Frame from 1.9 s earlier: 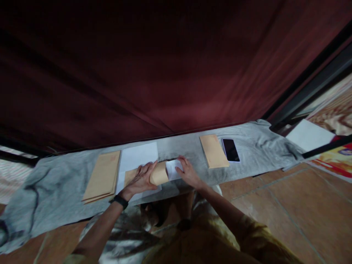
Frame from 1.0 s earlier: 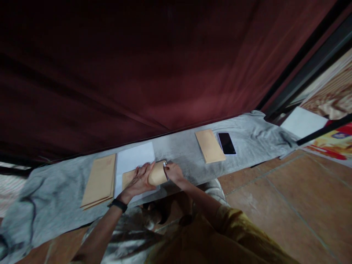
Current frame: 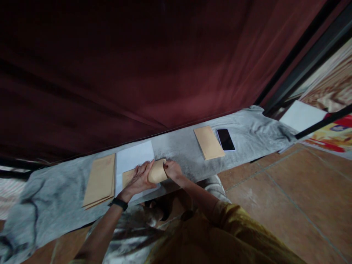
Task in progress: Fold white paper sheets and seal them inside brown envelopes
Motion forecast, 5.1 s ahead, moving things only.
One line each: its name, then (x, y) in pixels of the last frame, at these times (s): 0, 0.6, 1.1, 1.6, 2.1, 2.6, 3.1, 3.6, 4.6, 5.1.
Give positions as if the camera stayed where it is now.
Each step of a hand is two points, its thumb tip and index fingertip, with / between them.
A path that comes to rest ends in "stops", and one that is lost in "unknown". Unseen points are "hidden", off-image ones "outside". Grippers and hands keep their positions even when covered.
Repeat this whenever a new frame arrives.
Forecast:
brown envelope: (145, 174) (146, 174) (144, 174) (158, 153) (173, 157) stops
left hand: (155, 185)/(153, 161) (156, 186)/(153, 161) (155, 185)/(153, 161) (158, 172)/(156, 152) (177, 170)/(174, 171) (175, 172)/(170, 173) (172, 176)/(170, 171) (184, 188)/(183, 175) (175, 179)/(177, 176) (174, 171)/(167, 164)
right hand: (165, 167)/(164, 167) (164, 166)/(166, 167) (164, 166)/(166, 166) (175, 164)/(174, 160) (181, 167)/(184, 166) (192, 172)/(189, 164) (186, 172)/(183, 173) (186, 171)/(182, 169) (187, 179)/(183, 171) (185, 177)/(181, 171)

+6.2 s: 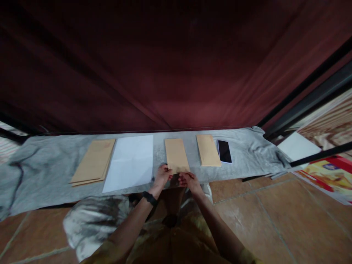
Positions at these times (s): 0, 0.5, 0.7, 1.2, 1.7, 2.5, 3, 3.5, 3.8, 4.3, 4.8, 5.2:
brown envelope: (177, 155) (175, 153) (176, 153) (176, 154) (176, 155) (176, 153) (171, 145) (175, 153) (178, 155) (179, 155) (179, 150) (179, 155)
left hand: (175, 169)/(171, 169) (170, 170)/(168, 165) (176, 177)/(179, 167) (179, 191)/(178, 173) (177, 191)/(176, 173) (174, 183)/(174, 172) (171, 165)/(173, 161) (179, 168)/(176, 170) (173, 169)/(169, 170) (176, 171)/(170, 171) (174, 171)/(169, 170) (171, 173)/(171, 170)
right hand: (182, 172)/(179, 175) (177, 179)/(175, 169) (178, 179)/(176, 169) (180, 180)/(179, 169) (186, 182)/(186, 170) (186, 166)/(186, 167) (178, 167)/(178, 161) (181, 168)/(183, 168) (186, 167)/(186, 168) (190, 170)/(188, 164) unknown

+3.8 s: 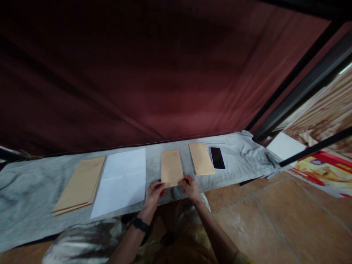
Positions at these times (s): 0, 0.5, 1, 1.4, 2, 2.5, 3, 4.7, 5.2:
left hand: (168, 183)/(164, 184) (171, 184)/(165, 185) (168, 184)/(164, 184) (166, 186)/(166, 183) (171, 188)/(169, 189) (174, 185)/(168, 187) (171, 184)/(167, 184) (171, 182)/(169, 179) (167, 178)/(165, 176)

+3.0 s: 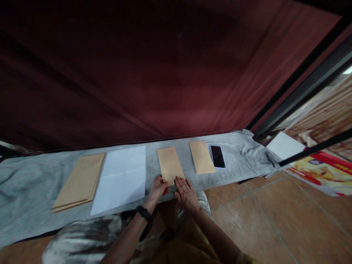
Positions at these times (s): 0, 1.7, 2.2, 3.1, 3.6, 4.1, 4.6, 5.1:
left hand: (171, 182)/(167, 182) (171, 180)/(169, 177) (167, 176)/(165, 174) (195, 169)/(197, 167) (195, 169)/(197, 166) (196, 168)/(197, 165) (195, 166)/(194, 165) (195, 169)/(196, 168)

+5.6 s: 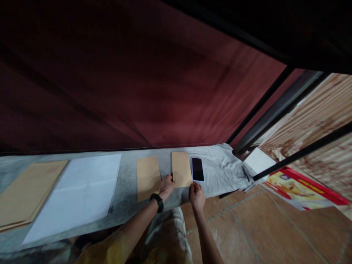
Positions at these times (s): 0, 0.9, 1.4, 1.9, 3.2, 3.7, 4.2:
brown envelope: (149, 177) (149, 177) (149, 177) (149, 177) (150, 174) (175, 167) (181, 168)
left hand: (174, 182)/(174, 182) (175, 183)/(173, 180) (175, 183)/(174, 179) (134, 191)/(133, 189) (150, 197)/(144, 196) (173, 187)/(169, 187) (175, 186)/(174, 184)
right hand: (194, 185)/(192, 183) (194, 188)/(193, 181) (193, 191)/(191, 183) (190, 191)/(189, 183) (164, 190)/(164, 192) (189, 182)/(188, 182) (195, 183)/(193, 182)

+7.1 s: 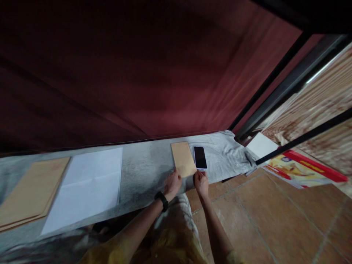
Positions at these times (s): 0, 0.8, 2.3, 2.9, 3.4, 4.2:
white paper sheet: (87, 188) (87, 188) (82, 189) (105, 200) (129, 205) (128, 182)
left hand: (178, 177)/(178, 173) (170, 187)/(172, 177) (104, 212)/(101, 201) (120, 228)/(135, 209) (126, 206)/(125, 196) (108, 176)/(109, 170)
right hand: (198, 173)/(195, 171) (196, 181)/(196, 175) (123, 200)/(116, 199) (141, 182)/(133, 191) (149, 185)/(149, 185) (147, 163)/(147, 159)

